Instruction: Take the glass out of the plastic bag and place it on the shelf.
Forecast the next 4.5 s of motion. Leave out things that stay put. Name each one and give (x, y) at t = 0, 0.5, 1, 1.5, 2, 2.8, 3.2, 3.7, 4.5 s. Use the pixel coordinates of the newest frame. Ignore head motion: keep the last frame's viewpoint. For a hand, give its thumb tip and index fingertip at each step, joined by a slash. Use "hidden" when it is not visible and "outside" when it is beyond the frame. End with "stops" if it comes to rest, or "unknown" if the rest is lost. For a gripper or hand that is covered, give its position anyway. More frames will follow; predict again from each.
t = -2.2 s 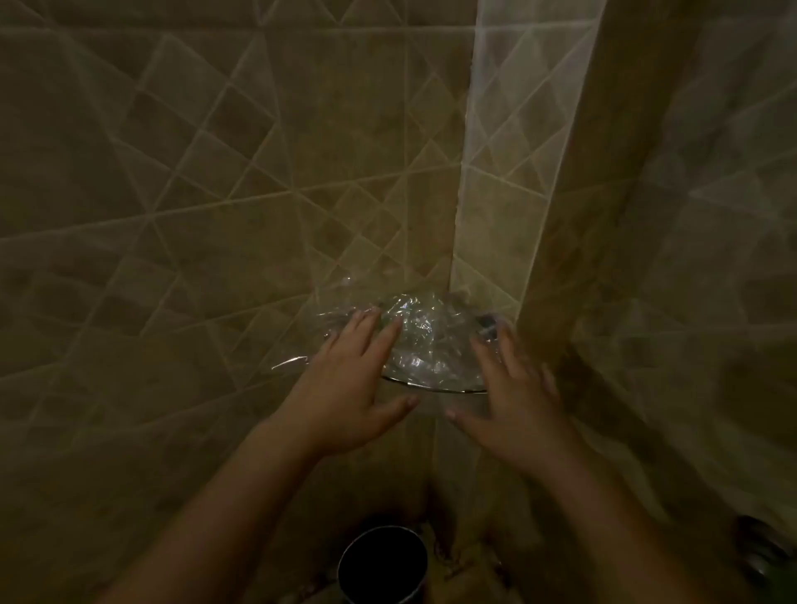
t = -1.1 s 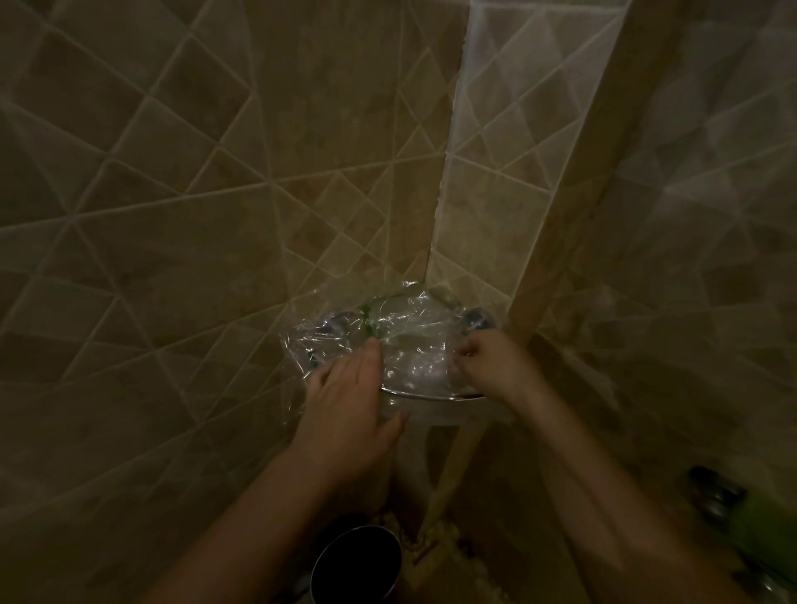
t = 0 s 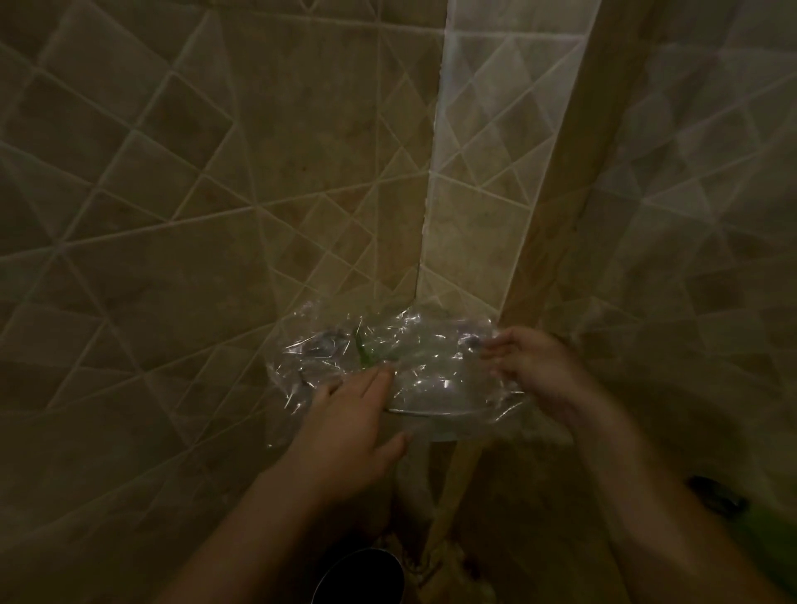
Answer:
clear plastic bag: (405, 374) (400, 375) (398, 373) (408, 373) (401, 375) (390, 386) (376, 386) (385, 397) (383, 408)
clear drinking glass: (442, 384) (443, 380) (468, 358) (480, 261) (432, 298) (430, 309) stops
green drinking glass: (390, 344) (390, 344) (390, 344) (390, 344) (390, 344) (390, 344) (405, 365) (478, 298) (356, 325)
left hand: (411, 430)/(395, 359) (413, 432)/(404, 382) (418, 432)/(415, 363) (419, 335)/(404, 289) (425, 374)/(421, 329) (389, 403)/(380, 339) (392, 415)/(387, 357) (390, 420)/(384, 394) (368, 418)/(370, 405)
right hand: (491, 363)/(481, 349) (481, 377)/(458, 369) (508, 349)/(500, 352) (495, 275)/(493, 278) (437, 308)/(438, 312) (497, 385)/(488, 385) (447, 393)/(441, 384) (525, 328)/(524, 328) (386, 345)/(394, 345)

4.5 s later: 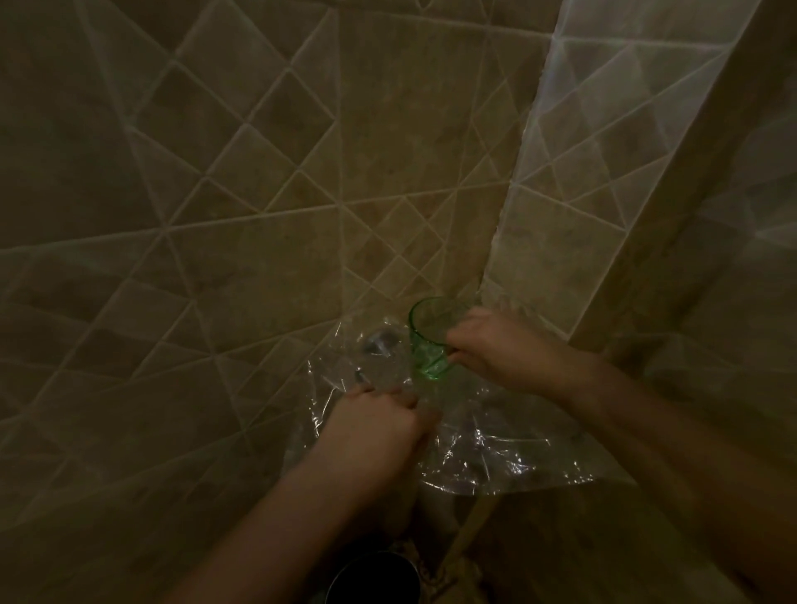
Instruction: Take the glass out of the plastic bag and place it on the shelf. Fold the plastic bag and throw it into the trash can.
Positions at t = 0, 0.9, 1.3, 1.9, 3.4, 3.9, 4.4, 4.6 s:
clear plastic bag: (442, 423) (452, 442) (452, 455) (561, 474) (477, 411) (467, 414) (483, 429) (470, 430)
left hand: (425, 431)/(427, 417) (415, 473)/(423, 439) (420, 496)/(424, 472) (481, 467)/(470, 395) (369, 371)/(373, 387) (355, 344)/(369, 359) (372, 380)/(373, 399) (367, 399)/(365, 420)
right hand: (448, 357)/(455, 358) (471, 337)/(463, 321) (639, 351)/(639, 322) (538, 531)/(525, 502) (581, 451)/(563, 443) (560, 488)/(553, 490) (601, 426)/(596, 429) (586, 448)/(584, 411)

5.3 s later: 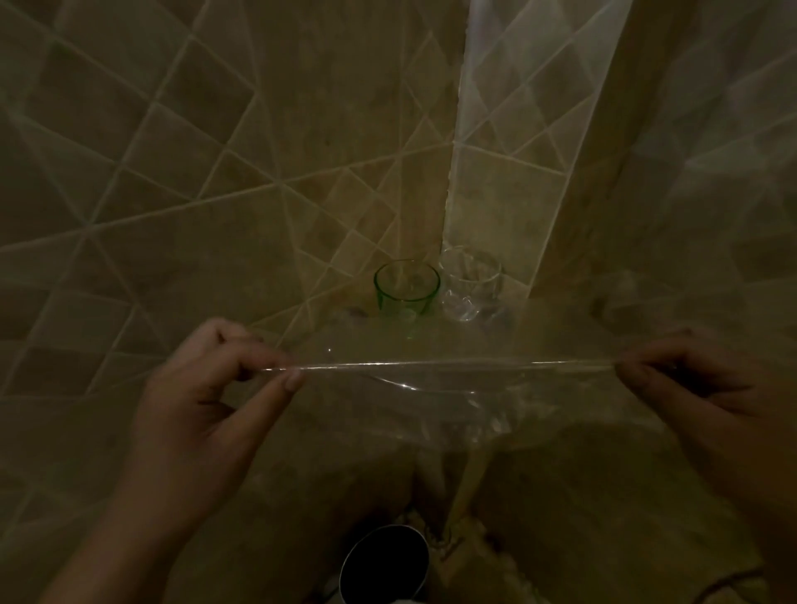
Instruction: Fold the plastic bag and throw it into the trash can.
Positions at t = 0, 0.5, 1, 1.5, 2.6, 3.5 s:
clear plastic bag: (455, 380) (429, 425) (436, 411) (438, 454) outside outside
left hand: (298, 372)/(298, 375) (388, 300)/(391, 292) (400, 433)/(359, 368) (383, 454)/(381, 446) outside outside
right hand: (629, 364)/(612, 357) (461, 404)/(450, 375) (498, 407)/(485, 399) (511, 441)/(497, 440) (499, 593)/(477, 549) outside/(422, 603)

